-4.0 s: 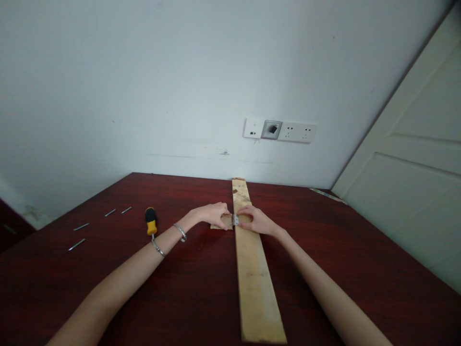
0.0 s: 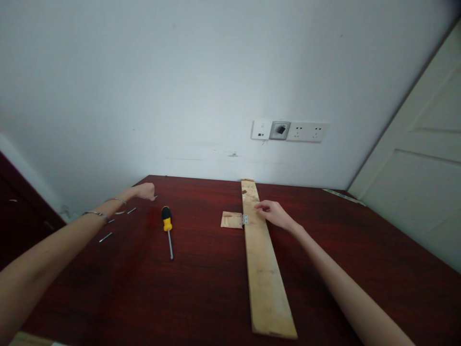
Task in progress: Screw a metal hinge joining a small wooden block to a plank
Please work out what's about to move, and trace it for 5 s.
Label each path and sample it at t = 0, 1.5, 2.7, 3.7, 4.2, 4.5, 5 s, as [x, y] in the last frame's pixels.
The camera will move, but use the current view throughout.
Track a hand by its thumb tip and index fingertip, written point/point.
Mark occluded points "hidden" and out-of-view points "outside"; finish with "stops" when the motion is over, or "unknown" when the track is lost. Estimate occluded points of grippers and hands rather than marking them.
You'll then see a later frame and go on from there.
right hand: [260, 211]/[254, 209] [244, 210]/[243, 209] [247, 212]/[247, 213] [246, 214]/[245, 214] [246, 214]/[246, 215] [257, 210]/[253, 204] [259, 212]/[260, 209]

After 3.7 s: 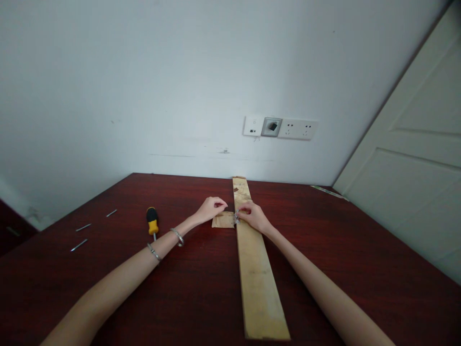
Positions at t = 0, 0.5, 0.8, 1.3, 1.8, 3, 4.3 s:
silver screw: [79, 245] [79, 245] [79, 245] [79, 245] hidden [78, 246] [221, 192]
left hand: [226, 206]/[228, 208] [225, 206]/[227, 208] [225, 206]/[227, 208] [224, 205]/[226, 207] [179, 196]/[181, 196] [75, 248]/[71, 250] [218, 196]/[220, 197]
right hand: [238, 213]/[237, 213] [238, 214]/[238, 214] [249, 209]/[245, 203] [251, 210]/[252, 207] [250, 213]/[251, 208] [248, 214]/[251, 210] [243, 206]/[239, 201]

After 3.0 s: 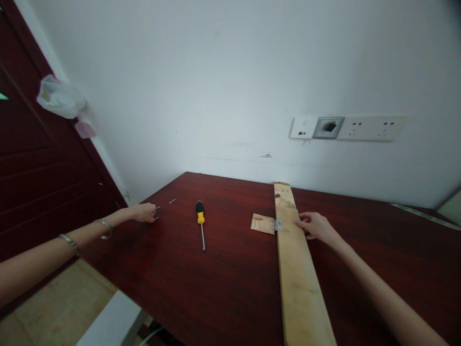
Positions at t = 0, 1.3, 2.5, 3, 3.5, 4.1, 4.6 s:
silver screw: [156, 218] [264, 194] [278, 207] [282, 222] [282, 223] [281, 225] [281, 227]
left hand: [153, 220]/[150, 221] [260, 197]/[261, 199] [277, 210]/[278, 210] [263, 201]/[265, 200] [257, 198]/[259, 197] stops
right hand: [292, 222]/[296, 218] [287, 211]/[282, 206] [278, 208]/[277, 207] [282, 217]/[282, 218] [280, 223]/[280, 223] [280, 226]/[281, 226] [280, 228]/[282, 228]

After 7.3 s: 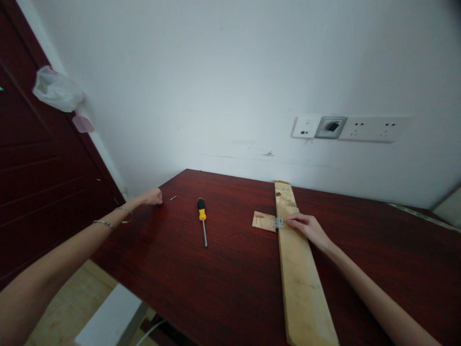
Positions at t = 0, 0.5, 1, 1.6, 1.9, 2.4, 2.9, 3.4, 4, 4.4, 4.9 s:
silver screw: [160, 204] [222, 187] [273, 206] [279, 211] [284, 211] [286, 210] [279, 212] stops
left hand: [160, 202]/[158, 204] [221, 184]/[221, 188] [274, 200]/[272, 201] [279, 210]/[277, 212] [277, 209]/[276, 207] [270, 233]/[275, 212] [268, 230]/[274, 212] [269, 231]/[276, 212] [269, 231]/[277, 211] stops
right hand: [288, 220]/[285, 223] [286, 218]/[282, 218] [284, 210]/[279, 206] [281, 216]/[274, 214] [283, 212]/[281, 212] [285, 209]/[284, 209] [279, 207]/[277, 208] [280, 207]/[278, 209] [280, 209]/[277, 211] [279, 209]/[277, 212] [277, 212]/[275, 213]

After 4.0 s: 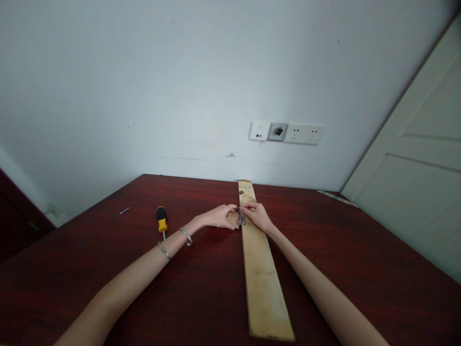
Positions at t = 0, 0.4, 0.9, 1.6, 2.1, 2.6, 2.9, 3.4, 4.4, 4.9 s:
left hand: [234, 231]/[240, 210] [234, 230]/[240, 210] [236, 231]/[241, 208] [235, 231]/[240, 210] [236, 230]/[239, 211] [235, 232]/[240, 207] [235, 232]/[240, 207] [234, 218]/[236, 203] [123, 212]/[118, 212] [125, 212]/[118, 215]

